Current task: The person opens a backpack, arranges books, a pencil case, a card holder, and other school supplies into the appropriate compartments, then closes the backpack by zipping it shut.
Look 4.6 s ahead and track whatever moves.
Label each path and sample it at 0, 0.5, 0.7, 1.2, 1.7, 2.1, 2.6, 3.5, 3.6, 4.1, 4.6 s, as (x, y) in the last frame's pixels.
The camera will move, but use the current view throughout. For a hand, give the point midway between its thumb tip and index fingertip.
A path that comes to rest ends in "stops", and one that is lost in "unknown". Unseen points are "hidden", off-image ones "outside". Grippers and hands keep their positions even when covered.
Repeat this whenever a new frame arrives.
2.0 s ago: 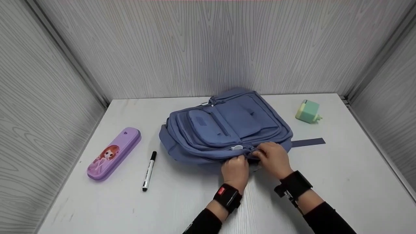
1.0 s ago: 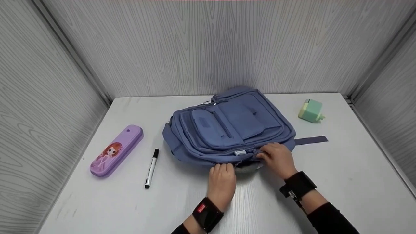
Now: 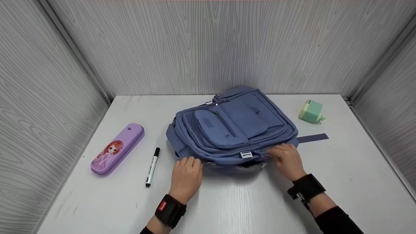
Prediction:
blue backpack: (234, 129) (235, 129) (235, 130) (238, 134) (240, 133) (241, 133) (246, 138) (245, 139) (245, 138) (248, 138) (252, 137)
left hand: (196, 162) (179, 160) (184, 166) (210, 174) (225, 176) (221, 175) (196, 162) (184, 168) (188, 169) (214, 172) (228, 180)
right hand: (265, 150) (268, 148) (267, 148) (226, 173) (232, 165) (233, 169) (252, 173) (286, 159) (289, 155) (272, 166) (234, 172)

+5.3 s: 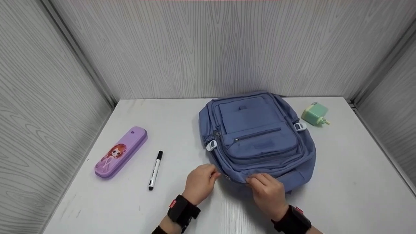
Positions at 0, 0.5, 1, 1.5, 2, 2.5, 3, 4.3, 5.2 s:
blue backpack: (257, 140) (258, 141) (258, 142) (257, 143) (257, 143) (257, 143) (257, 143) (241, 132) (241, 132)
left hand: (214, 172) (198, 146) (198, 145) (200, 142) (202, 135) (209, 127) (214, 127) (212, 153) (219, 158)
right hand: (245, 176) (250, 179) (249, 183) (250, 183) (250, 185) (250, 184) (250, 185) (293, 149) (261, 143)

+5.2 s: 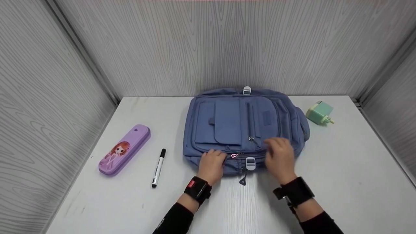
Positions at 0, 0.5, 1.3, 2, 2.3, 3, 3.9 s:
blue backpack: (244, 131) (245, 128) (245, 129) (245, 129) (245, 129) (245, 129) (248, 138)
left hand: (222, 157) (216, 155) (222, 153) (222, 153) (222, 153) (221, 153) (204, 145)
right hand: (265, 142) (221, 158) (233, 158) (258, 156) (276, 155) (302, 146) (277, 182)

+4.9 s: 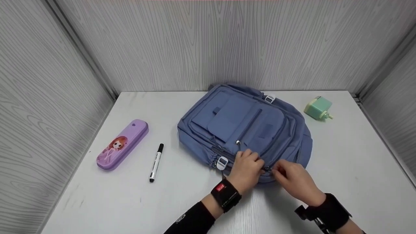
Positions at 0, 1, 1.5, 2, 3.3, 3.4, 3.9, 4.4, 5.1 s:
blue backpack: (246, 133) (243, 136) (242, 140) stops
left hand: (260, 165) (252, 167) (240, 171) (217, 163) (244, 169) stops
right hand: (271, 169) (296, 143) (305, 132) (300, 155) (261, 182) (260, 182) (261, 181) (266, 178) (281, 154)

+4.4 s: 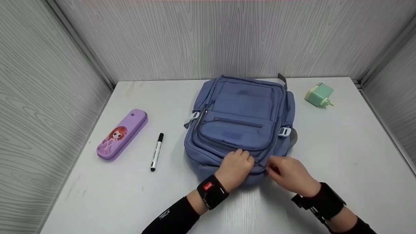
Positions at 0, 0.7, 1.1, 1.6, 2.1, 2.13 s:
left hand: (245, 157) (244, 159) (244, 160) (241, 160) (228, 151) (228, 151)
right hand: (266, 165) (282, 142) (286, 123) (288, 110) (280, 121) (280, 121)

